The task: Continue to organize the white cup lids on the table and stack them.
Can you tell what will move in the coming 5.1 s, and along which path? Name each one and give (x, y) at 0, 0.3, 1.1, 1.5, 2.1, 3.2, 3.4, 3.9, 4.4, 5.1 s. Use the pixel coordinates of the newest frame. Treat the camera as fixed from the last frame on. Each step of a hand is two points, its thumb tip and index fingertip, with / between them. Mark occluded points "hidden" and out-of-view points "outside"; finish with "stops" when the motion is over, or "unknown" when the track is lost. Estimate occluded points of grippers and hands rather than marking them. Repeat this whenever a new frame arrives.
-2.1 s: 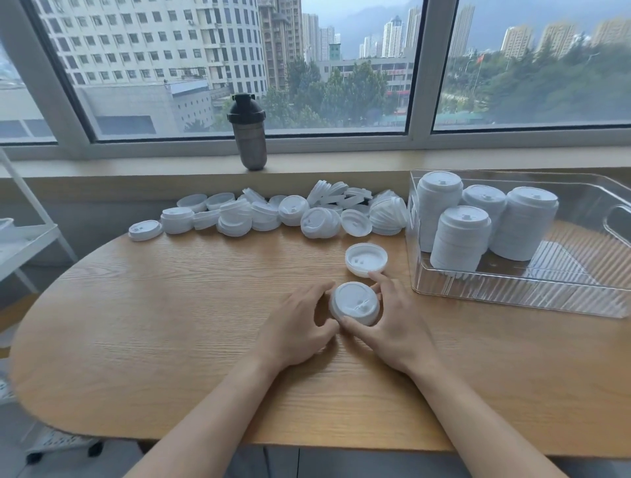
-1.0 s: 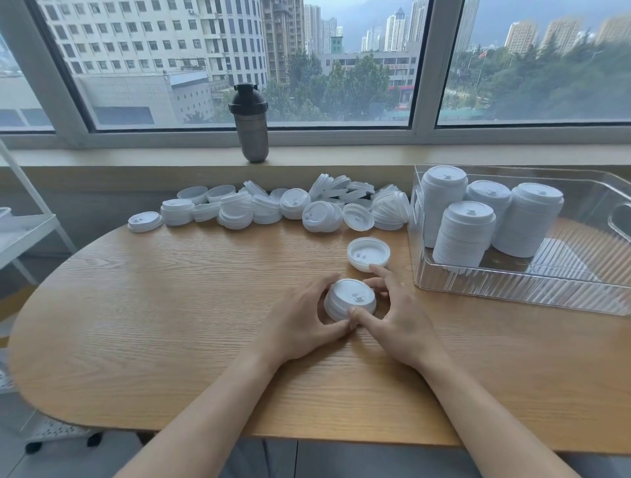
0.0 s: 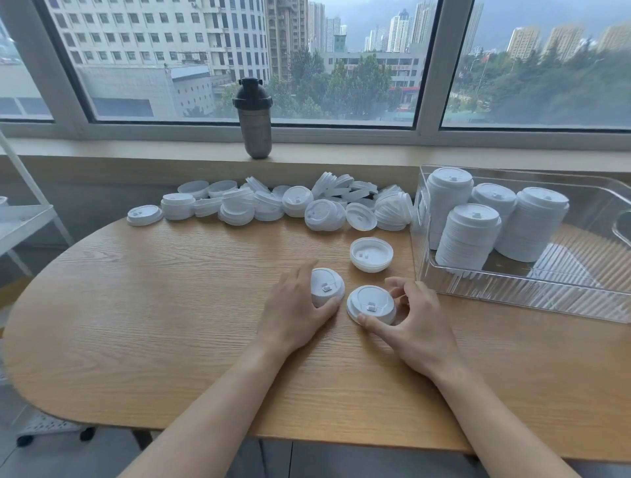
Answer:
growing stack of white cup lids: (372, 305) (365, 309) (355, 311) (356, 309) (381, 298) (380, 294) (379, 294) (378, 295) (375, 290) (403, 292)
small bunch of white cup lids: (371, 254) (371, 254) (371, 254) (371, 254) (374, 251) (326, 267) (328, 272) (324, 271) (338, 278) (336, 277)
few nested white cup lids: hidden hidden hidden hidden hidden hidden hidden hidden (344, 280) (368, 288)
left hand: (341, 295)/(315, 256) (341, 302)/(318, 256) (370, 330)/(352, 283) (365, 330)/(350, 285) (368, 275)/(349, 242) (334, 283)/(302, 242) (338, 286)/(305, 242) (335, 295)/(303, 243) (345, 310)/(321, 242) (346, 302)/(318, 250)
right hand: (357, 319)/(384, 282) (359, 329)/(371, 284) (368, 309)/(364, 292) (352, 318)/(362, 287) (367, 307)/(387, 273) (365, 303)/(384, 274) (364, 307)/(381, 272) (367, 308)/(384, 273) (361, 309)/(383, 269) (383, 308)/(409, 271)

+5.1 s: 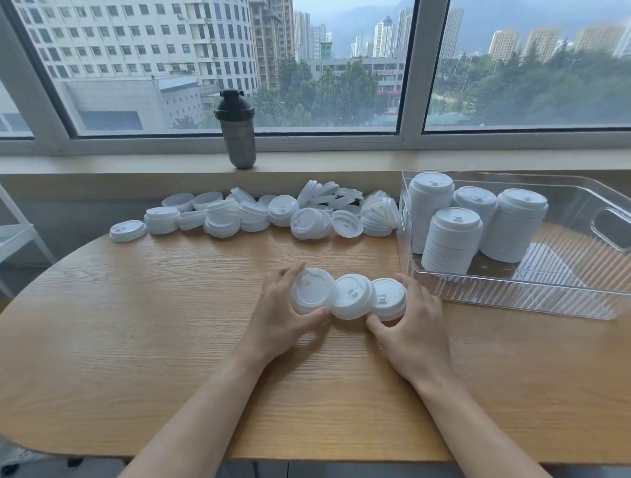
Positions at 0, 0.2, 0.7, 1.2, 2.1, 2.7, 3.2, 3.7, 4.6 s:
growing stack of white cup lids: (388, 300) (388, 304) (375, 309) (355, 315) (359, 316) (356, 314) (347, 312) stops
small bunch of white cup lids: (314, 291) (313, 291) (302, 298) (288, 288) stops
few nested white cup lids: (351, 297) (351, 297) (344, 297) (327, 291) (337, 297) (342, 304) (342, 306) hidden hidden
left hand: (332, 312)/(303, 260) (329, 311)/(301, 262) (332, 301)/(319, 267) (332, 300)/(318, 273) (354, 301)/(335, 281) (352, 314)/(339, 283) (351, 317)/(338, 278) (352, 322)/(339, 280) (300, 292)/(275, 261)
right hand: (369, 317)/(394, 278) (366, 320)/(392, 284) (351, 322)/(378, 286) (340, 326)/(356, 292) (343, 331)/(357, 293) (343, 331)/(359, 289) (343, 332)/(359, 288) (357, 320)/(358, 287) (343, 323)/(360, 286)

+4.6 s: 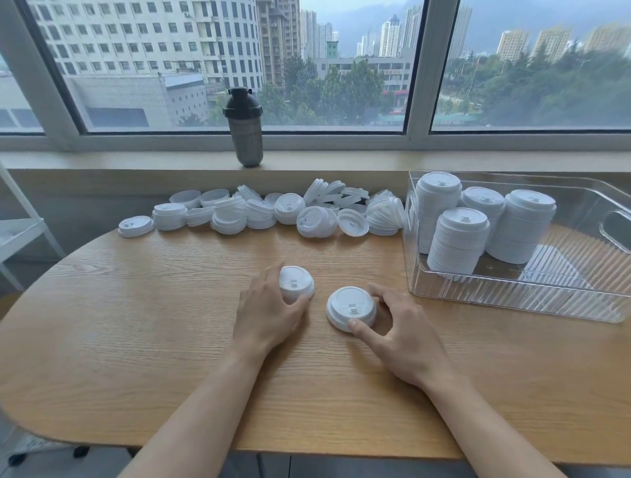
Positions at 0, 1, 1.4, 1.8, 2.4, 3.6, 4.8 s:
small bunch of white cup lids: (295, 283) (294, 286) (294, 286) (310, 292) (306, 293) (349, 297) hidden
left hand: (307, 290)/(281, 258) (362, 320)/(345, 272) (364, 326)/(344, 276) (322, 293)/(321, 271) (313, 300)/(298, 265) (367, 320)/(344, 279) (323, 281)/(316, 266)
right hand: (349, 320)/(366, 285) (378, 296)/(367, 285) (365, 306)/(361, 289) (364, 302)/(366, 285) (352, 322)/(365, 286) (376, 294)/(364, 287) (338, 327)/(362, 271)

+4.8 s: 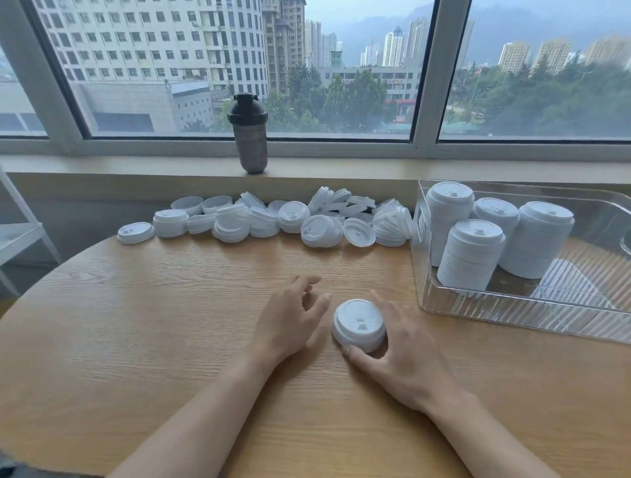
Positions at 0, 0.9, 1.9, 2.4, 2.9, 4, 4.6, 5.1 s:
growing stack of white cup lids: (359, 325) (337, 273) (360, 313) (364, 337) (363, 335) (367, 345) (358, 337) (359, 338)
bunch of nested white cup lids: (321, 231) (326, 227) (308, 286) (311, 314) (316, 312) (353, 319) (359, 330) hidden
left hand: (328, 294)/(321, 278) (338, 245)/(319, 206) (325, 301)/(296, 262) (311, 327)/(300, 279) (325, 325)/(305, 290) (367, 339)/(339, 294) (378, 361)/(350, 309) (315, 327)/(308, 283)
right hand: (345, 345)/(370, 285) (326, 294)/(343, 246) (346, 335)/(369, 282) (348, 361)/(376, 298) (354, 352)/(375, 302) (393, 323)/(379, 305) (374, 328)/(365, 310) (374, 322)/(372, 305)

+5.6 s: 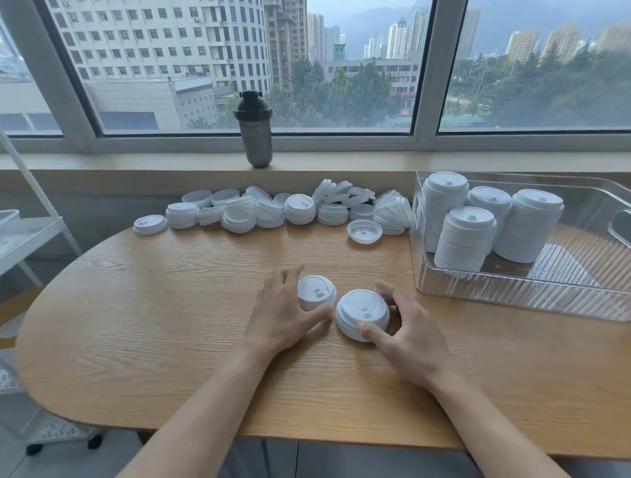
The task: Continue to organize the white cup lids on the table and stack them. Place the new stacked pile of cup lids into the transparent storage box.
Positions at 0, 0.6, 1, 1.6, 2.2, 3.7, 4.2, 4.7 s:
growing stack of white cup lids: (362, 314) (360, 316) (357, 311) (357, 311) (361, 311) (474, 216) (476, 211) (476, 211)
few nested white cup lids: (315, 293) (349, 293) (359, 301) hidden hidden hidden hidden hidden
left hand: (331, 303)/(303, 261) (352, 312)/(328, 268) (367, 324)/(345, 276) (369, 331)/(351, 283) (343, 329)/(348, 285) (366, 257)/(367, 233) (359, 269)/(358, 248) (285, 262)/(279, 239)
right hand: (360, 327)/(372, 284) (363, 328)/(371, 283) (377, 300)/(369, 287) (377, 305)/(369, 286) (350, 332)/(370, 286) (461, 229)/(493, 195) (465, 261)/(481, 242) (323, 292)/(328, 265)

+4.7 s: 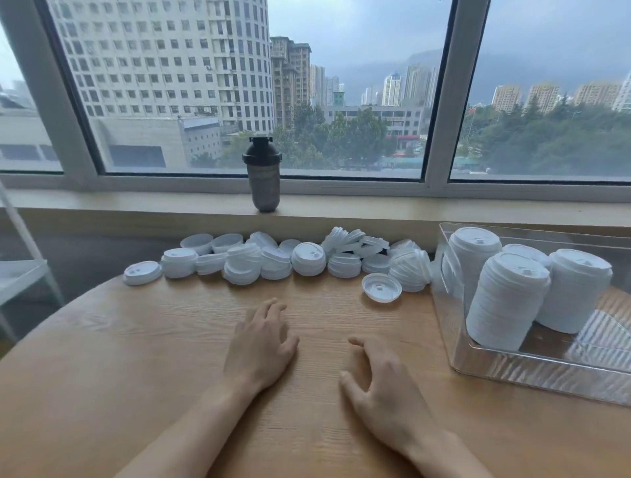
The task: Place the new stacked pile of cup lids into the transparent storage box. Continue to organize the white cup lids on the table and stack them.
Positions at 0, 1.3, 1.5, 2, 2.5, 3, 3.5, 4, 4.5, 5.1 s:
short stack of white cup lids: (309, 258) (324, 298) (345, 341) (372, 395) (360, 383) (354, 376) (346, 373) (342, 364) (409, 395) (423, 418)
white cup lid: hidden hidden hidden hidden (428, 387) (414, 404) (416, 410) (420, 418) (436, 436) (429, 435)
white cup lid: hidden hidden hidden hidden hidden hidden outside (414, 464) stops
left hand: (293, 326)/(286, 298) (336, 320)/(325, 277) (361, 376)/(347, 310) (392, 443)/(365, 338) (383, 416)/(345, 344) (381, 397)/(331, 329) (359, 379)/(332, 331) (355, 368)/(327, 331) (421, 415)/(392, 361) (439, 441)/(415, 381)
right hand: (339, 371)/(344, 335) (345, 304)/(346, 283) (366, 341)/(360, 315) (364, 423)/(384, 351) (407, 398)/(435, 358) (397, 426)/(423, 361) (408, 434)/(423, 371) (411, 445)/(426, 377) (466, 408)/(455, 385) (436, 424)/(428, 391)

